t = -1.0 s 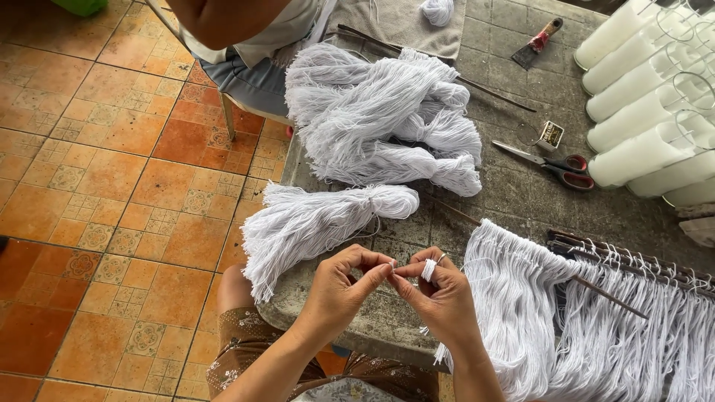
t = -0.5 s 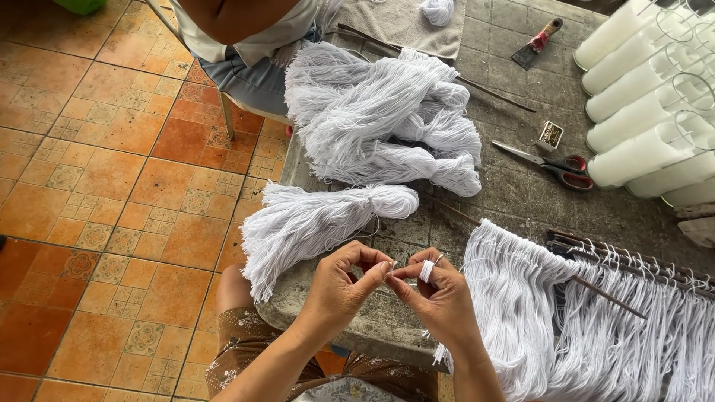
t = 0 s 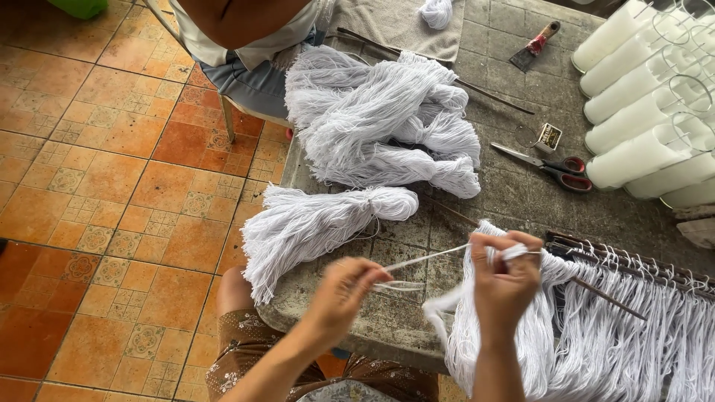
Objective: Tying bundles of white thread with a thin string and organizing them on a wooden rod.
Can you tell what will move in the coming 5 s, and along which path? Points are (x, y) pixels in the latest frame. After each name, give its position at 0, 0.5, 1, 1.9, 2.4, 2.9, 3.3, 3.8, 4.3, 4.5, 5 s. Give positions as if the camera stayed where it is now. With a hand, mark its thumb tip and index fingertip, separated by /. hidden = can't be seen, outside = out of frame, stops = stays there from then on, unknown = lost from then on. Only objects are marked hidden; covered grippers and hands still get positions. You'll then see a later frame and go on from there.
small bundle of white thread: (508, 254) (433, 257) (429, 267) (442, 263) (429, 258) (416, 271) (430, 272) (477, 268) (531, 295) (584, 320) outside
left hand: (379, 278)/(387, 275) (367, 261)/(369, 253) (386, 284)/(389, 286) (404, 274)/(393, 268) (399, 266)/(395, 259) (380, 251)/(378, 260) (388, 259)/(384, 266) (429, 274)/(425, 268) (504, 298)/(512, 288) (499, 283)/(507, 282) (486, 237)/(493, 227)
right hand: (468, 244)/(476, 246) (412, 265)/(419, 244) (390, 284)/(387, 278) (409, 276)/(413, 272) (409, 263)/(404, 265) (412, 268)/(404, 268) (420, 264)/(408, 265) (442, 275)/(445, 271) (562, 293)/(549, 289) (610, 333)/(601, 336) outside

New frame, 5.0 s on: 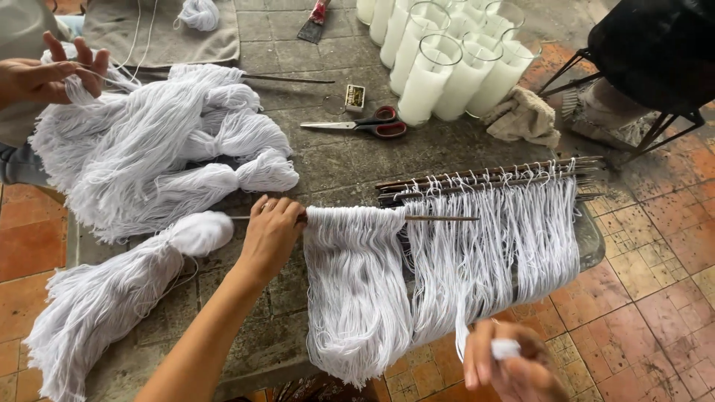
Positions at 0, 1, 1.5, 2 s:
small bundle of white thread: (500, 348) (435, 255) (374, 262) hidden
wooden rod draped with white thread bundles: (355, 220) (274, 278) (326, 274) (371, 251)
left hand: (299, 227)/(300, 215) (199, 286)/(187, 282) (283, 285)/(281, 261) (310, 210)/(318, 202)
right hand: (505, 359)/(502, 368) (456, 258)/(426, 251) (391, 252)/(365, 254) (374, 259)/(365, 233)

